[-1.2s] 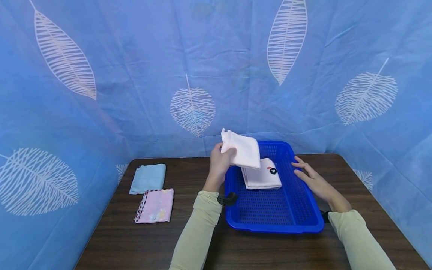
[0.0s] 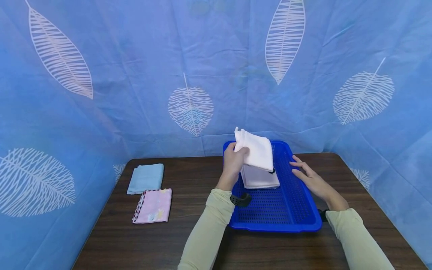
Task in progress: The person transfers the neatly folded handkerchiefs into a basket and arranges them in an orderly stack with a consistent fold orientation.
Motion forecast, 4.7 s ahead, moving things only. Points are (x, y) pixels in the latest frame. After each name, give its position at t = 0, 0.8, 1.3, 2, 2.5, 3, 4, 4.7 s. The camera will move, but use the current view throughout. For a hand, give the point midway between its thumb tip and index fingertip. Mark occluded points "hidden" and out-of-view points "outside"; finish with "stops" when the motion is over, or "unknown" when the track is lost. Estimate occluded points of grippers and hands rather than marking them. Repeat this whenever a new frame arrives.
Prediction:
plain pale pinkish-white folded handkerchief: (255, 151) (261, 153) (263, 159) (262, 165) (264, 165) (264, 167) (261, 170) (261, 170)
left hand: (250, 146) (256, 147) (259, 155) (256, 160) (260, 164) (261, 166) (252, 167) (252, 164)

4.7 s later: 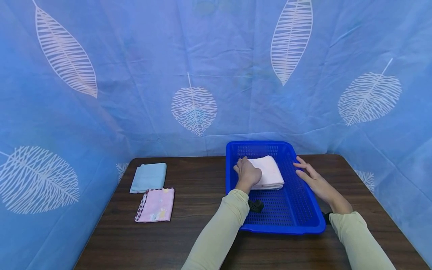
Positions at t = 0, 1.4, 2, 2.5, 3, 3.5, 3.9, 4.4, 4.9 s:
left hand: (255, 165) (266, 154) unknown

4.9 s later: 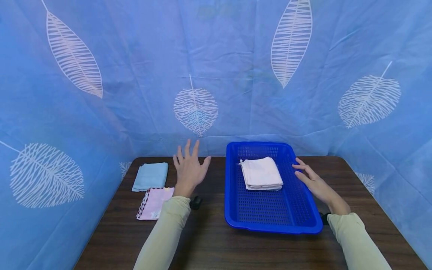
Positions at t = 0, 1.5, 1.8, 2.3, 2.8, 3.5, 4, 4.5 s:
left hand: (209, 148) (184, 158) (178, 161) (167, 169) (161, 180) (157, 192) (157, 199) (155, 202)

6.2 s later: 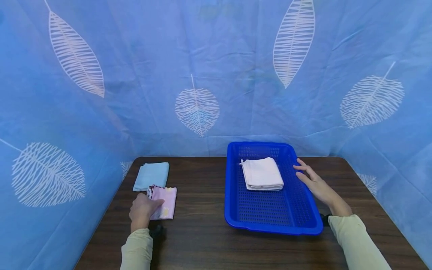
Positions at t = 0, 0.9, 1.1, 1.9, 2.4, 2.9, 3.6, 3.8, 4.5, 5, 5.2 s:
pink patterned handkerchief with striped border: (160, 203) (161, 202) (160, 201) (160, 194) (165, 188) (174, 180) (192, 174) (194, 173) (202, 169) (211, 166) (216, 164)
left hand: (159, 202) (157, 197) (157, 196) (157, 190) (159, 182) (169, 175) (189, 169) (191, 168) (197, 164) (205, 160) (209, 159)

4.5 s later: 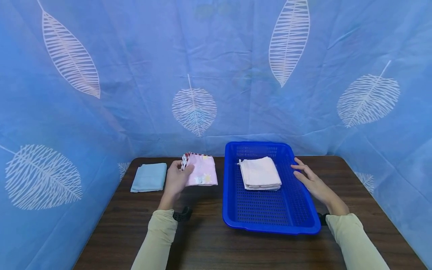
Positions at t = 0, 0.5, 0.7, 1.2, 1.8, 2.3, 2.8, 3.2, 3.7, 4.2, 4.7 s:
pink patterned handkerchief with striped border: (200, 170) (208, 166) (214, 164) (223, 164) (235, 162) (243, 159) (251, 155) (257, 152) (261, 151) (263, 152) (261, 156)
left hand: (195, 164) (203, 161) (207, 159) (217, 158) (228, 155) (237, 153) (244, 148) (250, 145) (253, 144) (255, 146) (254, 149)

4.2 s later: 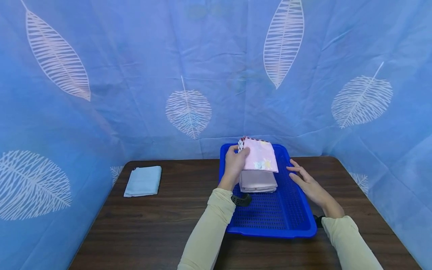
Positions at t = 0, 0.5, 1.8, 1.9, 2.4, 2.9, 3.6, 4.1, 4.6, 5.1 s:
pink patterned handkerchief with striped border: (259, 154) (257, 158) (258, 167) (258, 167) (259, 169) (258, 171) stops
left hand: (251, 148) (250, 151) (253, 161) (253, 161) (256, 165) (251, 164) (248, 164) (252, 161) (253, 158) (254, 152)

